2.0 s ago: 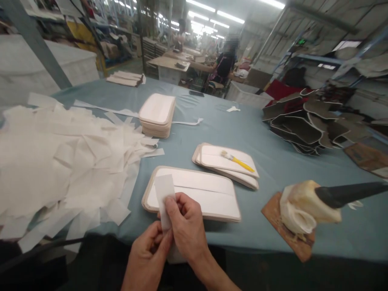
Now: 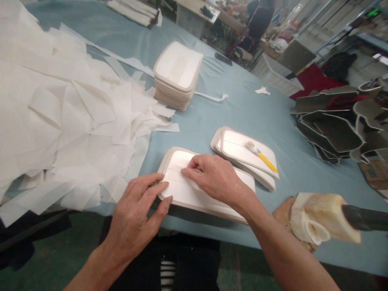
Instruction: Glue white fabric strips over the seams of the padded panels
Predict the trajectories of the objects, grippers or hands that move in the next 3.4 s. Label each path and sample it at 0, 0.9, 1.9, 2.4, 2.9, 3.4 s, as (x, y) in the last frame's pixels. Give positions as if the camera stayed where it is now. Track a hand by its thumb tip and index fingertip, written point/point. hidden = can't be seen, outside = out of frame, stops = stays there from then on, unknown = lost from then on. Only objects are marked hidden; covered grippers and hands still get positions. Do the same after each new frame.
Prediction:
left hand: (164, 195)/(168, 185) (164, 195)/(167, 186) (165, 196)/(167, 186) (164, 195)/(166, 185) (173, 165)/(174, 167) (173, 169)/(170, 171)

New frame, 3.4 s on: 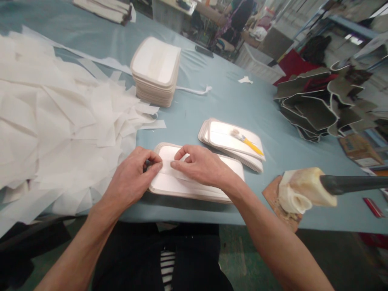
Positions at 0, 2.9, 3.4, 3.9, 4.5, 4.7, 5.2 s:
white fabric strip: (189, 178) (231, 173) (244, 181) (269, 191) (263, 180) stops
right hand: (172, 163)/(175, 163) (239, 166)/(244, 168) (201, 200)/(212, 168) (196, 202)/(208, 169) (192, 206)/(206, 169) (193, 206)/(207, 168) (208, 178)/(200, 168)

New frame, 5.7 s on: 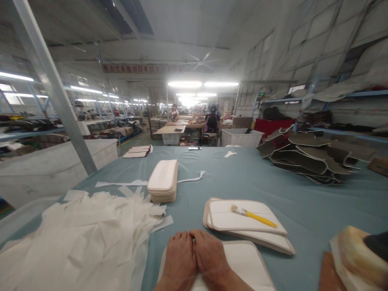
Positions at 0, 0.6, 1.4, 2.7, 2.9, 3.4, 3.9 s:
yellow glue brush: (253, 216) (253, 216) (253, 216) (280, 215) (282, 213) (286, 208) (281, 220)
left hand: (190, 245)/(193, 242) (191, 245)/(195, 246) (197, 249)/(200, 244) (222, 218)/(212, 220) (223, 218)/(212, 215) (219, 211)/(211, 215) (216, 211)/(212, 215)
right hand: (197, 242)/(189, 239) (223, 246)/(216, 240) (238, 239)/(239, 241) (275, 212)/(281, 222) (275, 215)/(280, 223) (280, 213)/(284, 218) (289, 223)/(283, 226)

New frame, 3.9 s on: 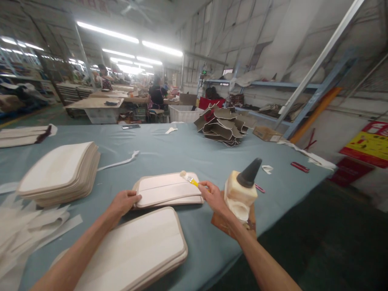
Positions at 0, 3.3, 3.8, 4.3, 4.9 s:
yellow glue brush: (194, 183) (275, 214) (273, 220) (282, 223) (178, 184)
right hand: (198, 184)/(197, 187) (271, 204)/(269, 213) (269, 216)/(264, 218) (280, 210)/(280, 220) (178, 176)/(179, 182)

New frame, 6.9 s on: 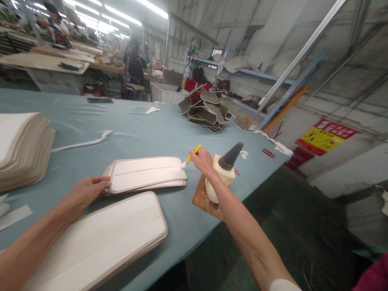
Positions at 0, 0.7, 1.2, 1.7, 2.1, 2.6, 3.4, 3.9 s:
yellow glue brush: (192, 156) (160, 153) (193, 166) (167, 170) (158, 177) stops
white padded panel with beige edge: (149, 171) (149, 171) (152, 166) (117, 116) (77, 148) (82, 213) (89, 258) (92, 258)
left hand: (113, 183)/(111, 182) (114, 180)/(111, 182) (121, 171)/(121, 168) (28, 144)/(38, 129) outside outside outside outside
right hand: (191, 151)/(192, 158) (159, 146)/(161, 156) (202, 157)/(197, 164) (174, 162)/(173, 169) (174, 169)/(171, 175) (151, 196)/(163, 207) (162, 215)/(170, 208) (158, 221)/(161, 208)

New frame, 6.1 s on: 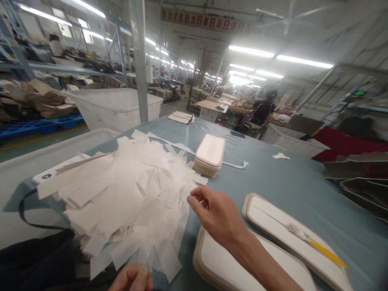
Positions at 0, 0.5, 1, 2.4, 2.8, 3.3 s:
white fabric strip: hidden (159, 160) (175, 156) outside outside outside
right hand: (191, 198)/(190, 201) (170, 169)/(171, 168) (177, 148)/(178, 159) outside outside outside

